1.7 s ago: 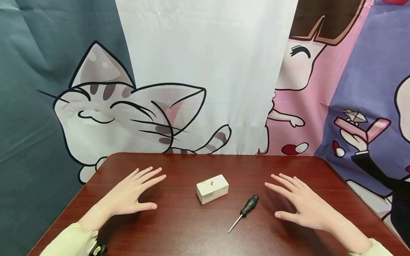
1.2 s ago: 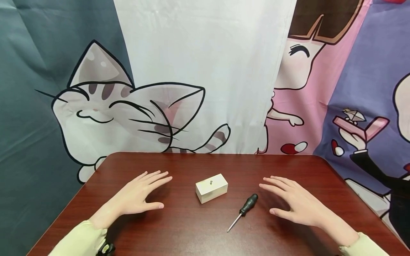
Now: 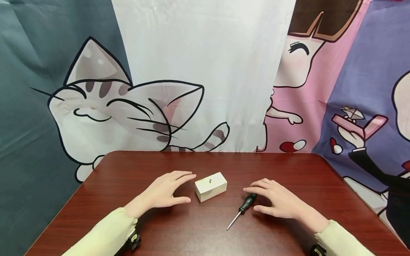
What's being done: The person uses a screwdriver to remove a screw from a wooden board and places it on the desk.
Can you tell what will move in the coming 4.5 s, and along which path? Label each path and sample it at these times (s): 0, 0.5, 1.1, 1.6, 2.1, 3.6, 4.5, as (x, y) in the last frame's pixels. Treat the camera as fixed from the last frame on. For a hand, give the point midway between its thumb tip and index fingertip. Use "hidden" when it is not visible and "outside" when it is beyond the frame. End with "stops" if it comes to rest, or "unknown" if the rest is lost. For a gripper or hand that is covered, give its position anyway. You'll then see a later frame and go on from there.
pale wooden block: (211, 187) (211, 187) (211, 187) (212, 188) (213, 191) (216, 197) (216, 205)
black-handled screwdriver: (244, 208) (244, 208) (244, 207) (246, 206) (246, 203) (245, 185) (231, 180)
small metal screw: (210, 181) (210, 181) (210, 181) (211, 182) (212, 184) (215, 190) (215, 199)
left hand: (192, 189) (199, 189) (204, 188) (204, 189) (203, 191) (207, 196) (205, 204)
right hand: (249, 201) (246, 203) (249, 203) (253, 204) (253, 201) (246, 177) (233, 169)

